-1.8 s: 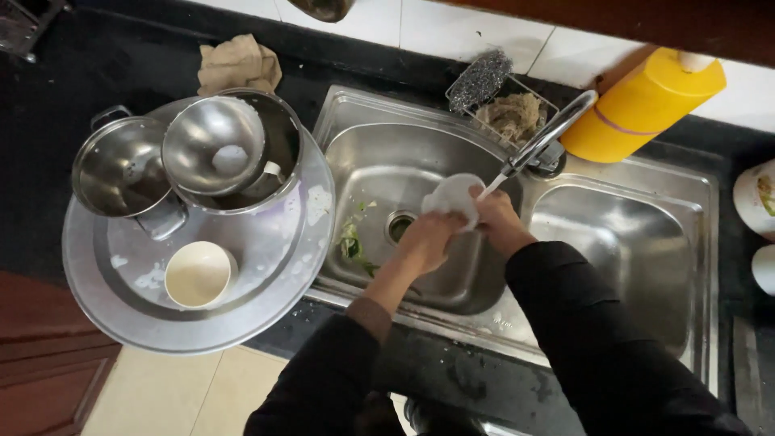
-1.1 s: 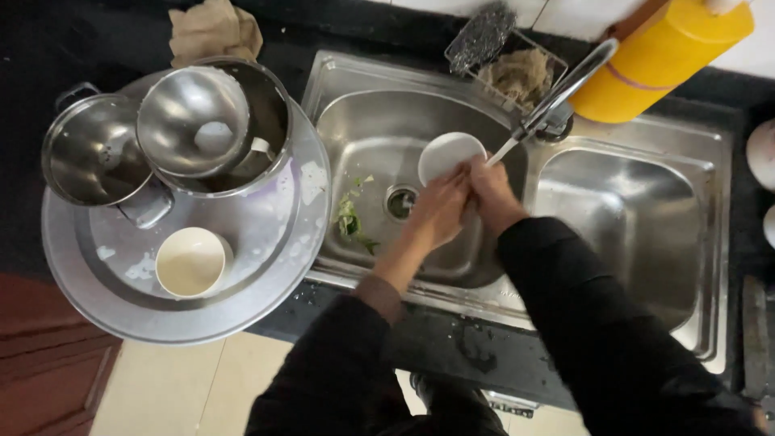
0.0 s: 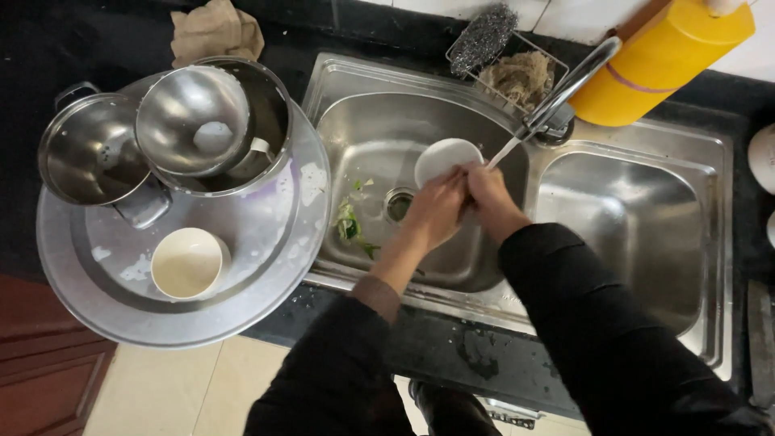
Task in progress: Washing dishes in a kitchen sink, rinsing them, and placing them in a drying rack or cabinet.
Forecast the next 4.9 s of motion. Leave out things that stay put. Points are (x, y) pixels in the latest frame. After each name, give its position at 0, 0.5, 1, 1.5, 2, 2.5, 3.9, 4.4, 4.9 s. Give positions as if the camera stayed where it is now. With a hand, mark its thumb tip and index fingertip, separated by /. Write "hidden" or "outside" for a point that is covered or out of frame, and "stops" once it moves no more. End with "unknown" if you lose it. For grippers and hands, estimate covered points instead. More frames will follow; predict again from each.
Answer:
small white bowl: (447, 166) (443, 166) (477, 180) (446, 196) (435, 212) (472, 69) outside outside outside
left hand: (461, 200)/(470, 184) (450, 209)/(456, 195) (473, 194)/(467, 178) (452, 185)/(430, 187) (452, 226)/(422, 192) (534, 259)/outside unknown
right hand: (469, 168)/(464, 174) (463, 164)/(466, 163) (536, 152)/(527, 161) (559, 123)/(555, 129) (459, 204)/(453, 221) (447, 210)/(439, 211) (440, 207)/(425, 207) (484, 195)/(459, 196) (471, 201)/(444, 210)

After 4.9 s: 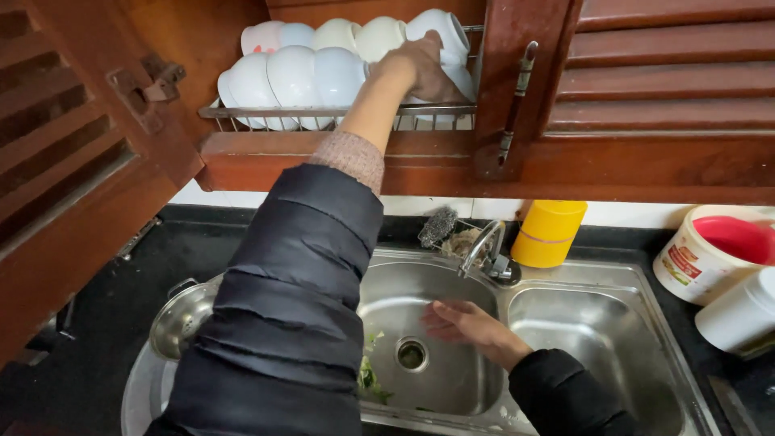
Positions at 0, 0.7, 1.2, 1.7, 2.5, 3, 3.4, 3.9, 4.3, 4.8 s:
small cream bowl: (245, 398) (245, 398) (245, 398) (242, 405) (459, 318) (465, 319) (445, 314) (448, 315) (458, 329) (448, 306)
pale blue-white bowl: (446, 90) (391, 84) hidden hidden hidden hidden hidden hidden hidden hidden
left hand: (459, 101)/(433, 55) (393, 105)/(413, 58) unknown
right hand: (435, 304)/(423, 316) (441, 306)/(427, 314) (420, 313)/(413, 323) (423, 335)/(416, 347) (516, 272)/(518, 275) (514, 272)/(519, 271) (450, 309)/(458, 314) (450, 295)/(467, 303) (458, 302)/(461, 308) (451, 302)/(462, 297)

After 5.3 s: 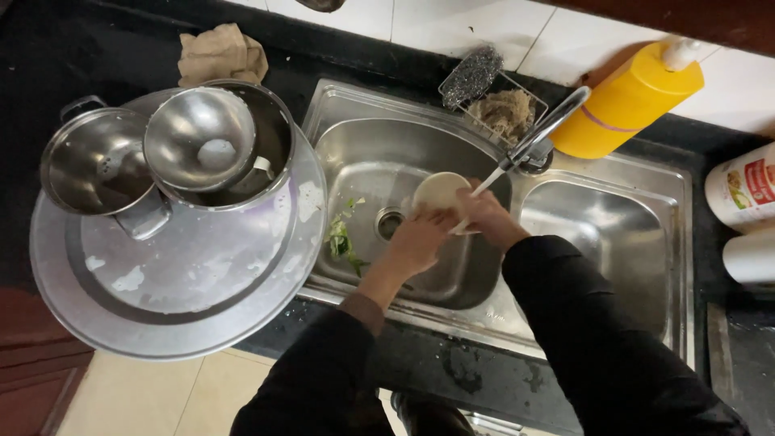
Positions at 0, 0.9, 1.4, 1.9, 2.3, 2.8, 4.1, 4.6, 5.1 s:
small cream bowl: (442, 200) (448, 194) (445, 199) (443, 204) (458, 206) (441, 222) hidden outside hidden
left hand: (440, 240)/(455, 217) (456, 210)/(452, 206) (467, 222)/(463, 213) (451, 245)/(458, 221) (445, 243)/(455, 224) (449, 217)/(406, 201) unknown
right hand: (448, 185)/(454, 180) (462, 171)/(467, 179) (470, 182)/(461, 194) (457, 199)/(465, 192) (540, 154)/(539, 148) (511, 172)/(500, 170) (487, 250)/(472, 219) (510, 249)/(497, 223) (468, 221)/(455, 208)

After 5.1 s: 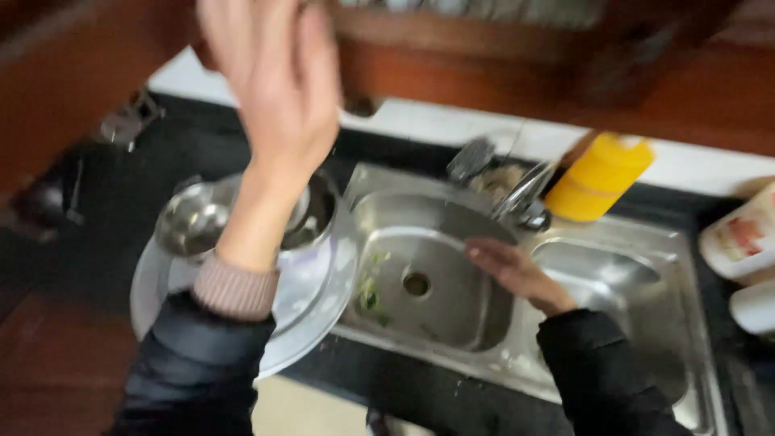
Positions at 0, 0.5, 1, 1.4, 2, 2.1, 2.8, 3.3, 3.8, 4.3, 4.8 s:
small steel bowl: (297, 206) (266, 203) (372, 193) (463, 260) (470, 270) (467, 275) (447, 251) (449, 253) (467, 270) (460, 273) (445, 256)
left hand: (288, 59)/(297, 33) (283, 245)/(278, 236) (392, 233)/(386, 218) (449, 247)/(450, 252) (459, 269)/(457, 274) (455, 276)/(454, 282) (449, 299)/(454, 279) (468, 286)/(472, 276) (456, 269)/(456, 264) (455, 280)/(448, 272) (459, 301)/(466, 276)
right hand: (470, 252)/(461, 245) (433, 292)/(432, 272) (546, 222)/(556, 221) (538, 217)/(540, 219) (531, 227)/(534, 232) (522, 235)/(523, 241) (470, 252)/(476, 252) (474, 257)/(483, 261) (505, 251)/(505, 265) (461, 249)/(479, 257) (472, 255)/(477, 255)

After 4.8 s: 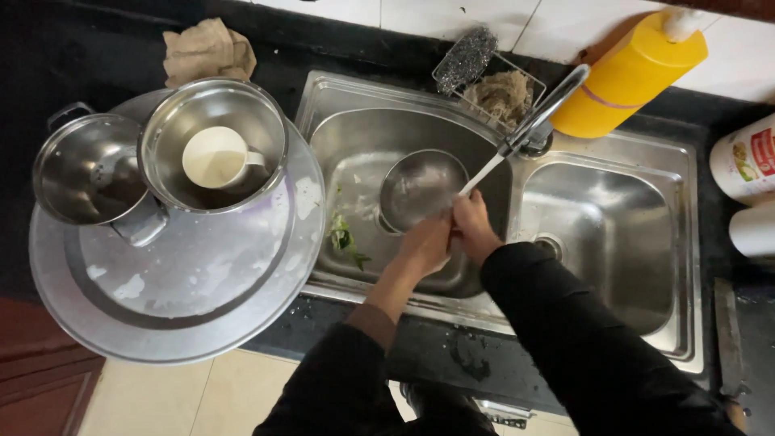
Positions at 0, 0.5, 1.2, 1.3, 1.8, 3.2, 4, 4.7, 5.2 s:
small steel bowl: (425, 191) (436, 175) (439, 213) (437, 209) (409, 214) (380, 201) (356, 251) hidden hidden
left hand: (443, 246)/(450, 216) (420, 224)/(425, 221) (413, 231)/(403, 233) (413, 234)/(401, 223) (392, 241)/(366, 221) (349, 198)/(376, 175) (311, 255)/(369, 210) unknown
right hand: (457, 189)/(462, 188) (463, 193)/(471, 180) (471, 204)/(476, 200) (500, 186)/(500, 192) (533, 134)/(529, 131) (480, 251)/(474, 229) outside outside unknown

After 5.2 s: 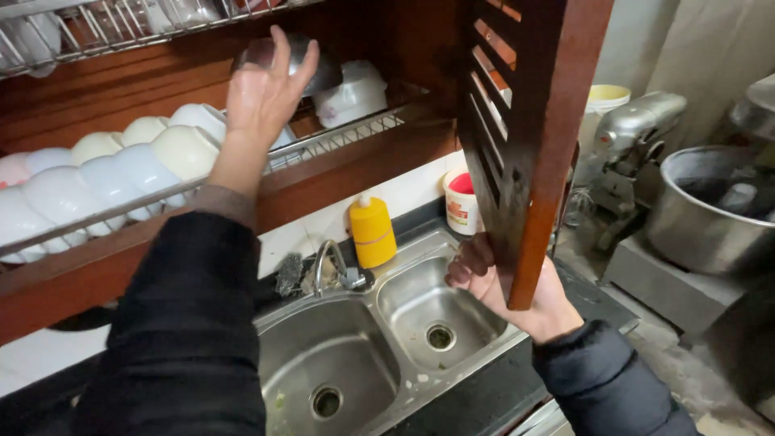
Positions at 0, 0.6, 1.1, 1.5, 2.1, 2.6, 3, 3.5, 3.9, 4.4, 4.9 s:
small steel bowl: (291, 67) (340, 74) (330, 102) hidden hidden hidden hidden hidden hidden hidden hidden
cream plastic mug with handle: hidden hidden hidden hidden outside (201, 361) (335, 342) (344, 336) (327, 334) (333, 334) (341, 336)
wooden louvered cabinet door: (521, 109) (546, 106) (452, 143) (359, 197) (374, 195) (374, 195) hidden hidden hidden hidden hidden
left hand: (276, 75)/(312, 41) (323, 90)/(346, 44) (296, 114)/(304, 86) (164, 375)/(174, 345) outside (229, 373)/(224, 381) (325, 338)/(323, 350) (338, 339)/(338, 332) (334, 345)/(333, 342) (356, 354)/(345, 340) (359, 350)/(357, 343)
right hand: (498, 227)/(494, 264) (491, 225)/(497, 257) (433, 234)/(418, 249) (362, 205)/(333, 219) (342, 332)/(341, 342) (388, 274)/(391, 279) (366, 273)/(370, 276) (359, 290)/(365, 300) (319, 322)/(325, 314) (340, 322)/(349, 301) (341, 322)/(347, 328)

